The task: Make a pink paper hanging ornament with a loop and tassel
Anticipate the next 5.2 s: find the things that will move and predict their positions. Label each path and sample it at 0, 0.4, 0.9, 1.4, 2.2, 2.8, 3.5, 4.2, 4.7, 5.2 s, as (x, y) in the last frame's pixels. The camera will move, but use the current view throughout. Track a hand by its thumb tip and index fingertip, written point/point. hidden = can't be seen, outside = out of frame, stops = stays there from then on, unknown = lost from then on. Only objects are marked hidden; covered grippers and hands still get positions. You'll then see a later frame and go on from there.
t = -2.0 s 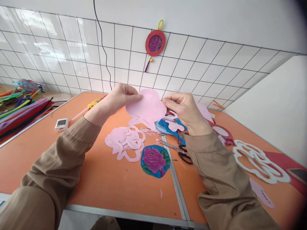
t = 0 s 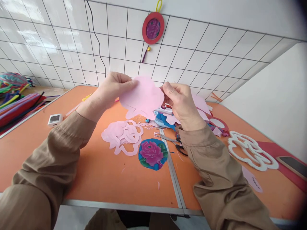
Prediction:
solid pink flower-shaped paper cutout: (142, 97) (134, 81) (135, 81) (135, 81) (138, 86) (144, 103) (153, 112) (145, 110) (141, 108) (148, 116)
left hand: (141, 83)/(125, 89) (127, 69)/(113, 78) (127, 69)/(110, 80) (128, 67)/(117, 80) (131, 71)/(120, 82) (145, 86)/(127, 96) (162, 99)/(144, 107) (148, 98)/(139, 104) (143, 98)/(136, 103) (153, 106)/(142, 112)

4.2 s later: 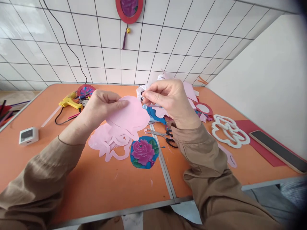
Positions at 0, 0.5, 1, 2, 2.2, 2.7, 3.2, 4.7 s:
solid pink flower-shaped paper cutout: (130, 116) (125, 114) (134, 122) (129, 135) stops
black-handled scissors: (166, 135) (166, 135) (164, 136) (158, 116) (159, 116) (158, 119) stops
left hand: (131, 103)/(122, 110) (126, 102)/(118, 109) (137, 111)/(126, 119) (136, 117)/(122, 123) (134, 117)/(118, 122) (132, 117)/(117, 123) (132, 120)/(123, 126) (134, 119)/(126, 124)
right hand: (142, 93)/(144, 101) (156, 113)/(155, 113) (171, 139)/(161, 135) (156, 126)/(146, 115) (156, 127)/(146, 114) (156, 130)/(146, 118) (157, 131)/(147, 121) (157, 133)/(145, 123)

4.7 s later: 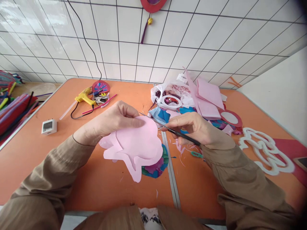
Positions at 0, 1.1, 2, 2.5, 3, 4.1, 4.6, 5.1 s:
solid pink flower-shaped paper cutout: (137, 144) (134, 145) (134, 119) (131, 117) (136, 125) (129, 123) (132, 127) (134, 115)
black-handled scissors: (172, 131) (172, 132) (167, 131) (156, 129) hidden hidden hidden hidden
blue fabric circle with pink rose: (156, 165) (156, 165) (156, 165) (156, 165) (149, 162) (143, 170) stops
left hand: (146, 127)/(137, 132) (143, 127)/(123, 127) (135, 97)/(121, 109) (130, 102)/(121, 109) (140, 115)/(127, 117) (133, 110)/(126, 114) (135, 111)/(125, 116) unknown
right hand: (170, 145)/(157, 130) (170, 142)/(157, 128) (171, 134)/(169, 133) (163, 137)/(164, 140) (161, 151)/(165, 152) (140, 133)/(147, 138) (143, 120)/(151, 126) (147, 118)/(154, 126)

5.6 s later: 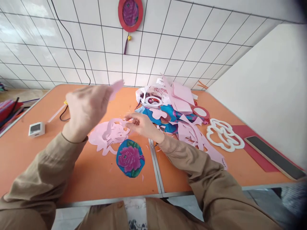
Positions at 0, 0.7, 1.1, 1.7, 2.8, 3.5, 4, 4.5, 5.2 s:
solid pink flower-shaped paper cutout: (116, 88) (130, 116) (130, 126) (130, 124) (126, 134) stops
pink scalloped paper frame: (118, 130) (125, 154) stops
pink pipe cleaner: hidden hidden hidden hidden (96, 88) (132, 114) (135, 122) (142, 112) (138, 114)
red pipe cleaner: (84, 110) (84, 110) (84, 110) (84, 110) (92, 100) (126, 117) (128, 113) (123, 115) (99, 115)
left hand: (106, 90)/(99, 105) (126, 107)/(126, 104) (126, 117)/(124, 118) (115, 109)/(112, 113) (92, 93)/(91, 90) (125, 120)/(128, 119) (123, 114)/(126, 116) (112, 116)/(115, 116) unknown
right hand: (123, 124)/(122, 120) (128, 115)/(130, 116) unknown

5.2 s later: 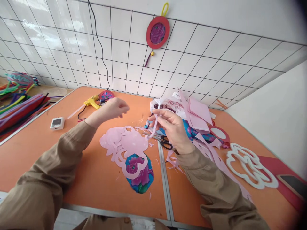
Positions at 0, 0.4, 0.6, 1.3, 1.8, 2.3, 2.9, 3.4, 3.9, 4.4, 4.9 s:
pink pipe cleaner: (155, 124) (152, 119) (154, 119) (157, 121) (159, 120) (162, 122) (162, 122) (157, 127) (154, 129) (157, 126) (157, 127)
red pipe cleaner: (113, 119) (96, 117) stops
right hand: (154, 116)/(152, 112) (149, 119)/(150, 111) (154, 116)/(157, 115) (157, 121)/(153, 114) (157, 121)/(158, 121) (159, 128)/(162, 124) (163, 128)/(163, 125) (153, 132)/(160, 135) (149, 131)/(163, 137) (157, 129)/(154, 132) (161, 124)/(159, 129)

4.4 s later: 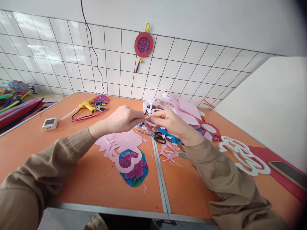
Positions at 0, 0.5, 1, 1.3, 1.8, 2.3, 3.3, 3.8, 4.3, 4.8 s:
pink pipe cleaner: (146, 116) (147, 118) (149, 114) (152, 114) (147, 116) (148, 116) (158, 91) hidden hidden hidden
white ring: (158, 112) (158, 112) (158, 112) (158, 112) (158, 112) (158, 112) (158, 112) (158, 112) (158, 112) (145, 127)
left hand: (142, 118)/(137, 126) (131, 123)/(135, 132) (145, 118)/(142, 123) (151, 120)/(144, 124) (144, 120)/(141, 125) (148, 119)/(141, 124) (133, 106)/(135, 101) (132, 103)/(134, 103) (131, 104)/(134, 105) (136, 119)/(138, 118)
right hand: (146, 119)/(145, 123) (152, 117)/(150, 121) (155, 104)/(159, 106) (160, 101)/(164, 104) (147, 111)/(151, 113) (150, 109)/(154, 110) (174, 95)/(180, 98) (158, 110)/(161, 109) (155, 108)/(160, 107) (155, 106)/(161, 106)

